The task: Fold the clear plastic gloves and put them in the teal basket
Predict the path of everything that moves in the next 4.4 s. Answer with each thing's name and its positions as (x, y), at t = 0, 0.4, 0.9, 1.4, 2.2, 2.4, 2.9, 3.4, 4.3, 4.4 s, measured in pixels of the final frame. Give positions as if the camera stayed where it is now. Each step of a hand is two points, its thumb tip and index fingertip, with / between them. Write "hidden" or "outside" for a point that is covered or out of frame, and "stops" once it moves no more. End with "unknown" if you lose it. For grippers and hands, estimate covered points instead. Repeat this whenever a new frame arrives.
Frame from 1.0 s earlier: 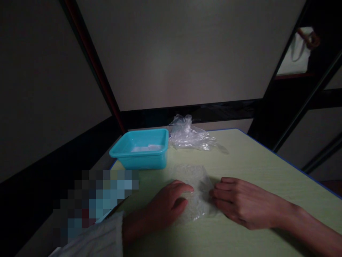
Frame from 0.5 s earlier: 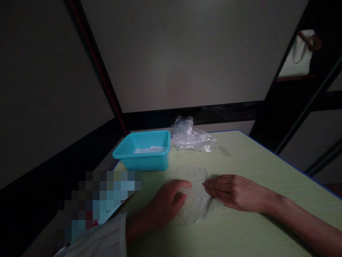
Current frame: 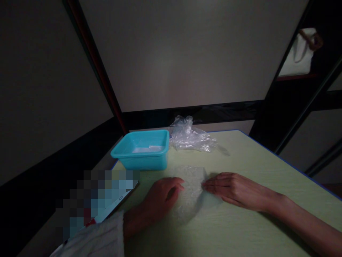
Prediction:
clear plastic glove: (193, 193) (194, 190) (196, 186) (195, 187) (195, 189) (194, 189) (196, 189) (197, 190) (199, 190) (200, 189)
left hand: (177, 190)/(183, 190) (179, 193)/(184, 188) (177, 182)/(185, 195) (181, 178)/(185, 191) (176, 183)/(176, 177) (177, 182)/(175, 175) (178, 198)/(175, 173) (175, 206)/(176, 168) (177, 207)/(176, 166) (178, 206)/(176, 166)
right hand: (213, 195)/(201, 191) (215, 196)/(204, 196) (212, 186)/(218, 198) (208, 180)/(218, 191) (212, 179)/(205, 163) (213, 179)/(205, 163) (213, 179)/(205, 163) (214, 180)/(207, 162) (217, 183)/(212, 167) (217, 184)/(211, 167)

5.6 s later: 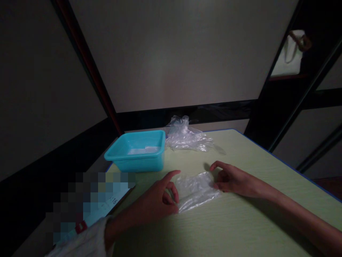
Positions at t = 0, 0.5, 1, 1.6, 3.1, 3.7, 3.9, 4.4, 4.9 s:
left hand: (176, 211)/(181, 174) (183, 206)/(191, 185) (190, 218)/(201, 192) (190, 219)/(200, 194) (192, 243)/(198, 200) (218, 221)/(207, 184) (222, 221)/(203, 181) (209, 216)/(194, 183) (193, 215)/(187, 183)
right hand: (214, 186)/(211, 175) (212, 175)/(210, 169) (213, 186)/(207, 173) (215, 189)/(208, 178) (199, 213)/(190, 180) (201, 212)/(192, 178) (200, 212)/(193, 178) stops

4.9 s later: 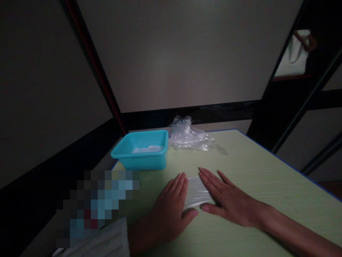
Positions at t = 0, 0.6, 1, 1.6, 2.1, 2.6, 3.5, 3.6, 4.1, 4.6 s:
clear plastic glove: (198, 191) (197, 190) (196, 189) (198, 189) (199, 181) (204, 182) (207, 173) (207, 173) (201, 175) (200, 177)
left hand: (195, 211)/(189, 181) (190, 213)/(185, 182) (185, 209)/(183, 175) (186, 212)/(189, 182) (185, 206)/(189, 183) (190, 190)/(188, 194) (177, 180)/(173, 175) stops
right hand: (202, 209)/(197, 175) (202, 209)/(197, 174) (208, 209)/(199, 172) (224, 192)/(218, 196) (219, 175)/(214, 178) (217, 163)/(219, 168) (218, 162)/(220, 159) (219, 163)/(222, 157) (216, 193)/(220, 180) (222, 168)/(224, 168)

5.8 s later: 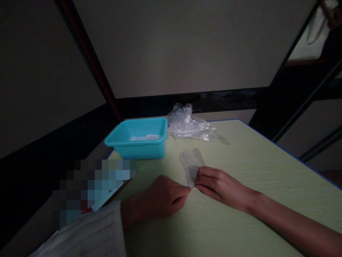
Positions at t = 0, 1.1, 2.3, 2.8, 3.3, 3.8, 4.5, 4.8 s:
left hand: (184, 194)/(187, 200) (185, 194)/(188, 199) (191, 201)/(199, 192) (190, 200)/(198, 191) (190, 199)/(198, 191) (189, 198)/(199, 186) (185, 183)/(188, 187) (188, 188)/(189, 193)
right hand: (195, 186)/(196, 191) (194, 187)/(196, 191) (207, 186)/(194, 157) (208, 185)/(196, 150) (211, 184)/(218, 189) (210, 183)/(219, 190) (208, 183)/(205, 182) (209, 182)/(205, 185)

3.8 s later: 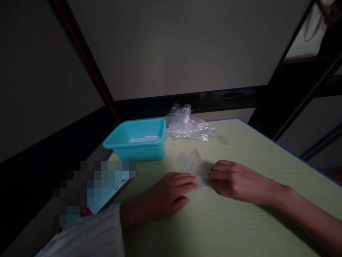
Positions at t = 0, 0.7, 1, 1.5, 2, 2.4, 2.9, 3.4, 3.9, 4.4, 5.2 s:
left hand: (188, 200)/(198, 187) (184, 184)/(188, 189) (187, 190)/(188, 195) (188, 182)/(184, 190) (181, 170)/(178, 167) (178, 170)/(175, 165) (180, 169)/(175, 165) (178, 170)/(175, 166) (175, 172)/(177, 168) (195, 200)/(193, 172) (191, 206)/(196, 179)
right hand: (209, 184)/(218, 191) (207, 184)/(204, 184) (207, 183)/(204, 187) (204, 174)/(211, 181) (200, 168)/(203, 175) (204, 168)/(200, 166) (187, 203)/(182, 170) (187, 206)/(180, 172) (188, 211)/(179, 173) (190, 208)/(185, 167) (197, 202)/(188, 165)

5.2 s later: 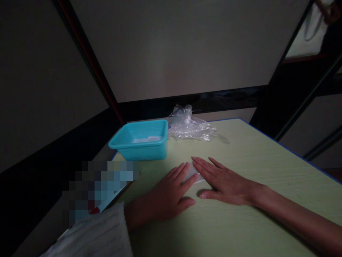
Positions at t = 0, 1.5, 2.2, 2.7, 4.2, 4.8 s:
left hand: (193, 204)/(198, 177) (191, 205)/(198, 181) (192, 205)/(195, 183) (192, 205)/(194, 175) (186, 186)/(185, 160) (187, 176)/(180, 159)
right hand: (198, 199)/(190, 165) (203, 173)/(190, 159) (206, 175)/(192, 159) (209, 180)/(203, 180) (206, 166)/(204, 170) (202, 165)/(201, 156)

